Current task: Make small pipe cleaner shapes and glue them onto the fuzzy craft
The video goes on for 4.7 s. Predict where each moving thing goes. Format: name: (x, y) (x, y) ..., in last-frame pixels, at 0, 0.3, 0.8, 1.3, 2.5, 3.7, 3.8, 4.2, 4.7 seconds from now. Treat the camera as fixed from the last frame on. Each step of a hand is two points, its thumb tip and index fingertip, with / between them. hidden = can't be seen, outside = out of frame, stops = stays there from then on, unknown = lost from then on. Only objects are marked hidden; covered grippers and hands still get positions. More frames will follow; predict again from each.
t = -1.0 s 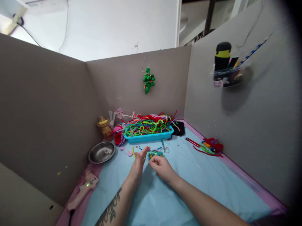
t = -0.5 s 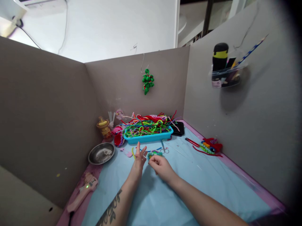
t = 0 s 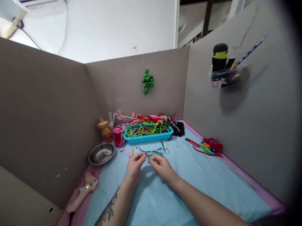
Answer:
pink hot glue gun: (84, 191) (84, 191) (84, 191) (84, 191) (84, 191) (87, 188) (88, 187) (87, 188) (105, 168)
small pipe cleaner piece: (147, 156) (148, 157) (149, 158) (148, 157) (149, 159) (159, 148) (164, 141) (164, 142) (163, 146)
left hand: (146, 156)/(146, 155) (147, 156)/(147, 155) (150, 158)/(150, 157) (148, 157)/(148, 154) (145, 154)/(146, 155) (90, 192)/(85, 191) (90, 191)/(84, 191) (89, 189)/(84, 187) (112, 176)/(111, 183)
right hand: (150, 161)/(151, 164) (150, 161)/(152, 165) (150, 160)/(152, 164) (149, 160)/(151, 165) (149, 162)/(151, 165) (162, 148)/(161, 150) (166, 145)/(165, 146) stops

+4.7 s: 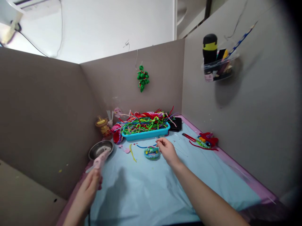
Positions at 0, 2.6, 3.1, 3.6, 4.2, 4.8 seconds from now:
pink hot glue gun: (99, 163) (136, 159) (136, 160) (136, 161) (99, 179) (88, 186)
left hand: (106, 170)/(107, 177) (136, 159)/(139, 171) (137, 159)/(140, 170) (138, 163)/(142, 164) (98, 183)/(99, 179) (142, 168)/(138, 157)

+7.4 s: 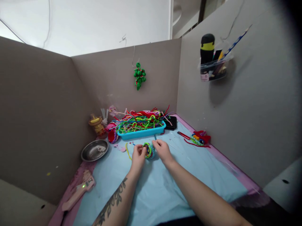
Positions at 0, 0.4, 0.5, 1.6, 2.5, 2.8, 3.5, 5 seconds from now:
fuzzy blue-green pipe cleaner craft: (149, 150) (147, 148) (147, 148) (146, 144) (145, 144) (146, 144) (144, 144) (140, 140)
left hand: (146, 147)/(142, 147) (150, 149)/(148, 153) (149, 150)/(147, 154) (146, 147)/(143, 149) (145, 147)/(144, 148) (145, 147)/(144, 148) (144, 147)/(143, 148) (140, 146)/(138, 149)
right hand: (153, 141)/(156, 148) (164, 133)/(164, 139) (164, 133)/(164, 139) (151, 143)/(156, 150) (150, 143)/(158, 149) (150, 143)/(158, 149) (150, 143)/(159, 149) (144, 156)/(146, 159)

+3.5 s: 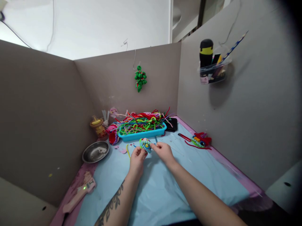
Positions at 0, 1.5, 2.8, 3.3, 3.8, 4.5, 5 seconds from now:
fuzzy blue-green pipe cleaner craft: (145, 146) (141, 142) (142, 145) (141, 146) (147, 152) (147, 155) (147, 155)
long blue pipe cleaner: (135, 146) (135, 146) (151, 145) (150, 146) (143, 147) stops
left hand: (145, 149)/(144, 150) (141, 148)/(140, 151) (137, 145)/(139, 144) (138, 147)/(138, 146) (146, 152)/(144, 149) (87, 176)/(83, 169) (86, 191)/(83, 187)
right hand: (151, 144)/(160, 151) (146, 158)/(147, 161) (157, 139)/(158, 147) (154, 143)/(153, 148) stops

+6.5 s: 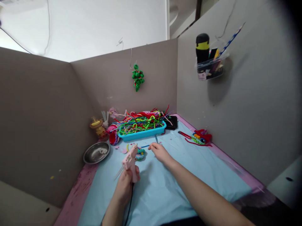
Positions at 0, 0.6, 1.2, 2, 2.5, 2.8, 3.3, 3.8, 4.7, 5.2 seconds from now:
pink hot glue gun: (130, 163) (140, 169) (144, 171) (144, 171) (143, 171) (144, 171) (143, 171) (143, 171) (141, 169) (132, 171)
left hand: (129, 169)/(135, 161) (142, 177)/(140, 164) (141, 180)/(141, 168) (141, 179)/(141, 170) (141, 179)/(141, 170) (141, 179)/(141, 170) (141, 178)/(141, 171) (140, 178)/(141, 170) (138, 177)/(137, 165) (127, 178)/(124, 167)

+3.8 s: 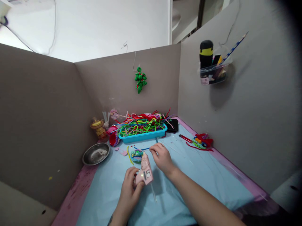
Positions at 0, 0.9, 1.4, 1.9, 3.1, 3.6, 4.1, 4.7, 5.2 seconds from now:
pink hot glue gun: (144, 174) (142, 172) (132, 173) (83, 189) (80, 193) stops
fuzzy blue-green pipe cleaner craft: (136, 156) (136, 156) (136, 156) (136, 156) (145, 151) (143, 149) stops
long blue pipe cleaner: (143, 149) (144, 149) (145, 149) (145, 148) (146, 147) (149, 148) stops
left hand: (141, 181)/(141, 173) (139, 180)/(138, 168) (127, 181)/(124, 169) (81, 194)/(80, 187) (141, 152)/(141, 151) stops

